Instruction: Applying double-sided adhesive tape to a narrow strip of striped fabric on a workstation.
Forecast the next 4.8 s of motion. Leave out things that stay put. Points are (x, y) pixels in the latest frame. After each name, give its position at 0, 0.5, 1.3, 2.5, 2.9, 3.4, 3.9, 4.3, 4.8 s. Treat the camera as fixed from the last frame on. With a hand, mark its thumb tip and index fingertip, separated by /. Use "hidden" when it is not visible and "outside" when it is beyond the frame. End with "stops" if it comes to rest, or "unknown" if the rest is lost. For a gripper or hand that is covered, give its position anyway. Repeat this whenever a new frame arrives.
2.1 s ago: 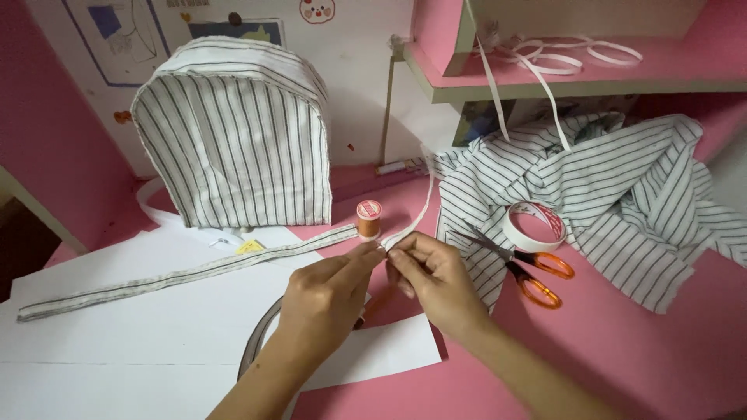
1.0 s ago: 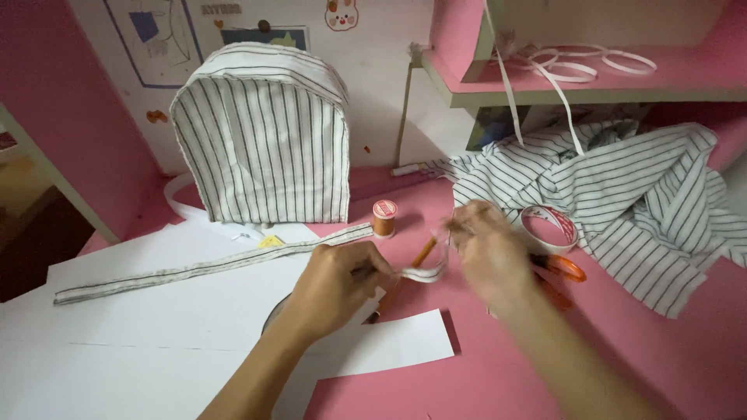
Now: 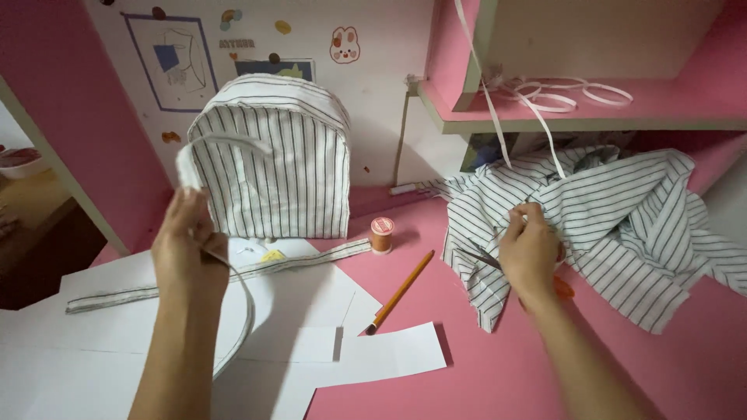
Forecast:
narrow striped fabric strip: (210, 247) (321, 244) (371, 265) (336, 253) (345, 259) (355, 261) (356, 263) (362, 264) (375, 268)
left hand: (192, 194)/(183, 186) (331, 226)/(339, 221) (382, 258)/(389, 257) (361, 242)/(365, 239) (365, 254)/(369, 254) (376, 253)/(383, 251) (381, 254)/(388, 251) (382, 259)/(391, 258) (390, 263)/(398, 257)
right hand: (517, 213)/(511, 216) (418, 242)/(420, 241) (404, 264)/(401, 257) (413, 270)/(412, 260) (391, 304)/(387, 294) (402, 268)/(390, 258) (402, 273)/(390, 258) (400, 272)/(391, 263) (397, 272)/(393, 275)

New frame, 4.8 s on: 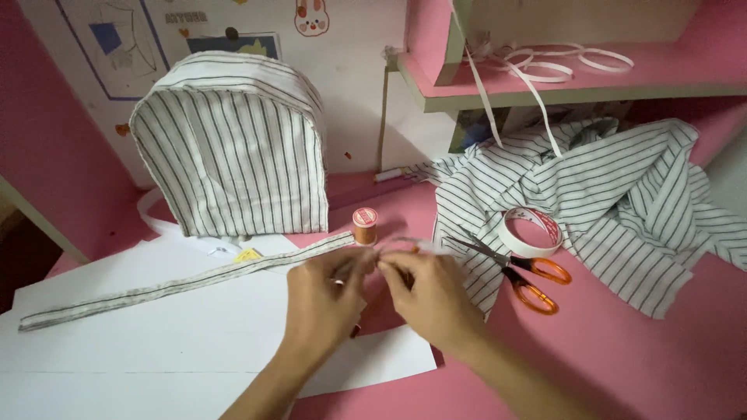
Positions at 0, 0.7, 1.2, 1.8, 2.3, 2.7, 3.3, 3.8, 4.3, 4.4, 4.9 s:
narrow striped fabric strip: (356, 264) (362, 256) (364, 256) (295, 254) (303, 250) (295, 246) (284, 243) (332, 267) (284, 243) (253, 249) (334, 255)
left hand: (371, 258)/(381, 250) (373, 255)/(382, 245) (356, 258)/(360, 256) (301, 218)/(310, 221) (319, 220)/(328, 225) (321, 224)/(332, 220) (298, 222)/(307, 222) (352, 250)/(361, 238) (305, 231)/(314, 233) (279, 211)/(256, 230) (349, 240)/(356, 265)
right hand: (381, 266)/(376, 270) (384, 257)/(379, 256) (392, 253)/(392, 235) (486, 189)/(496, 190) (377, 263)/(386, 243) (408, 276)/(393, 261) (450, 216)/(444, 208) (367, 285)/(365, 286) (432, 218)/(435, 219) (441, 220)/(443, 212) (367, 271)/(376, 246)

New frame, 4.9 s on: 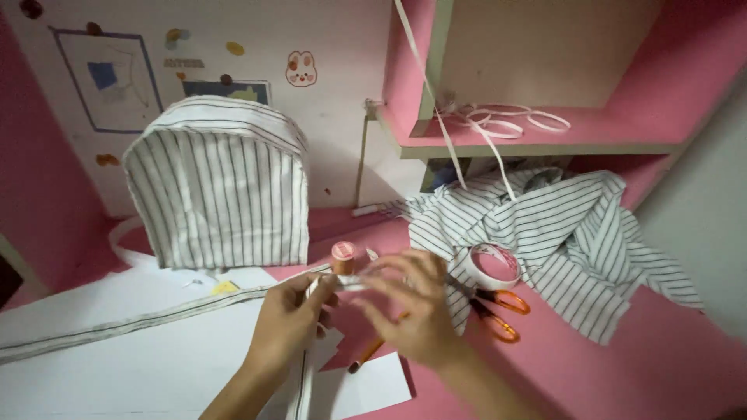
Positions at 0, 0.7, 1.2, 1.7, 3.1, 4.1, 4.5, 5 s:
narrow striped fabric strip: (317, 289) (335, 306) (331, 308) (334, 309) (286, 274) (293, 281) (294, 279) (277, 277)
left hand: (333, 275)/(338, 299) (347, 294)/(343, 326) (347, 290)/(344, 318) (351, 292)/(345, 323) (302, 263)/(311, 269) (310, 265)/(306, 273) (311, 259)/(309, 272) (295, 256)/(296, 265)
right hand: (349, 304)/(358, 281) (370, 290)/(361, 289) (364, 307)/(357, 298) (356, 302)/(352, 291) (405, 264)/(404, 270) (371, 291)/(385, 284) (450, 237)/(443, 228) (458, 239)/(460, 252)

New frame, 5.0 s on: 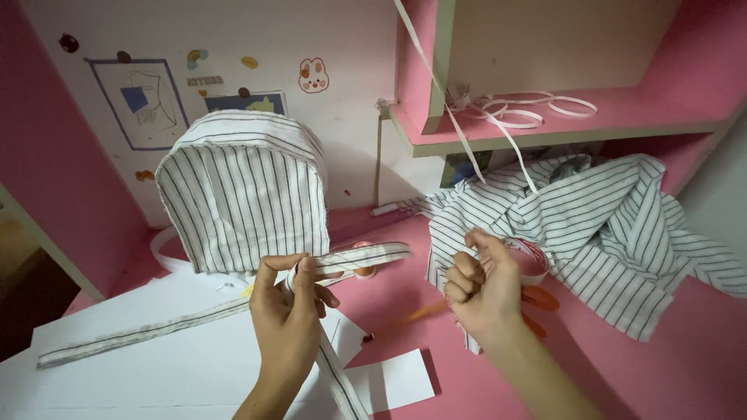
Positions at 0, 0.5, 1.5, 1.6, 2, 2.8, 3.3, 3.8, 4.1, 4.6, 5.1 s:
narrow striped fabric strip: (292, 280) (286, 279) (293, 278) (305, 283) (296, 278) (274, 271) (272, 269) (286, 271) (282, 272) (265, 272) (207, 259)
left hand: (308, 259)/(309, 268) (301, 258)/(300, 269) (318, 260)/(316, 269) (332, 269)/(328, 282) (319, 262)/(306, 268) (288, 250)/(278, 258) (287, 249)/(281, 255) (305, 256)/(292, 266) (299, 255)/(283, 269) (265, 247)/(252, 251) (188, 230)/(194, 239)
right hand: (474, 236)/(476, 249) (409, 265)/(392, 269) (436, 245)/(425, 260) (439, 237)/(427, 253) (389, 297)/(380, 301) (392, 291)/(390, 303) (398, 275)/(398, 248) (420, 266)/(407, 263) (418, 271)/(408, 265) (375, 310)/(365, 310) (346, 202)/(339, 210)

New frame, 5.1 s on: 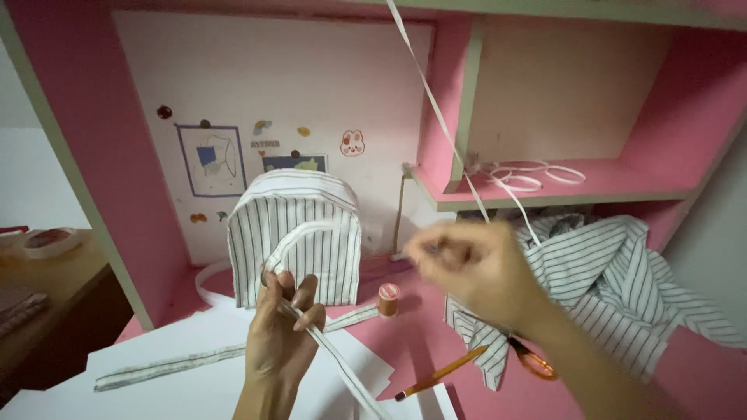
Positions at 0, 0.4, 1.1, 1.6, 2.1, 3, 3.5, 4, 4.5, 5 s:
narrow striped fabric strip: (280, 297) (276, 301) (331, 309) (336, 314) (296, 314) (358, 324) (372, 337) (309, 321) (271, 306) (371, 337)
left hand: (268, 272)/(272, 280) (256, 270)/(270, 273) (357, 294)/(363, 302) (356, 301)/(350, 318) (297, 276)/(295, 285) (376, 314)/(382, 306) (382, 333)/(401, 318) (322, 304)/(328, 304) (283, 288)/(285, 281) (383, 338)/(401, 326)
right hand: (411, 255)/(405, 261) (384, 253)/(370, 255) (397, 315)/(392, 314) (420, 313)/(422, 311) (432, 304)/(432, 303) (406, 331)/(400, 333) (399, 330)/(391, 333) (491, 265)/(485, 266) (497, 274)/(494, 276) (408, 335)/(408, 335)

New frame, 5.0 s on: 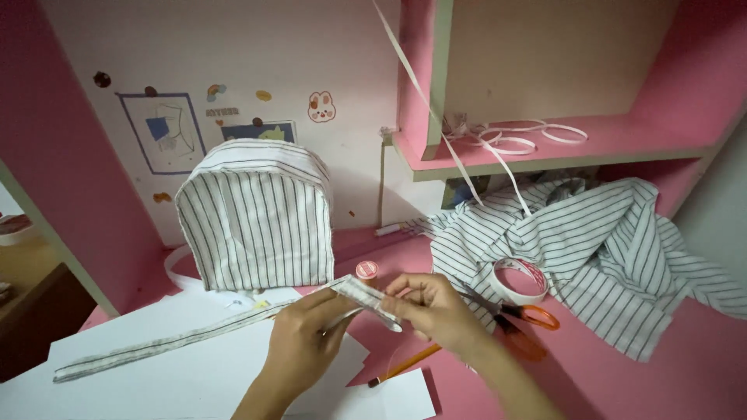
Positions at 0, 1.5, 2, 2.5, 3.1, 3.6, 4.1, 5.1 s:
narrow striped fabric strip: (338, 313) (349, 306) (367, 312) (371, 309) (367, 321) (379, 330) (369, 322) (308, 295)
left hand: (351, 313)/(369, 301) (341, 304)/(367, 285) (378, 317)/(380, 297) (365, 306)/(372, 306) (346, 288)/(351, 299) (302, 273)/(313, 295) (383, 353)/(378, 314) (328, 286)/(333, 285)
right hand: (381, 309)/(381, 308) (367, 306)/(363, 304) (376, 307)/(373, 322) (367, 316)/(387, 342) (373, 312)/(390, 332) (385, 310)/(383, 308) (386, 300)/(380, 303) (432, 265)/(426, 272)

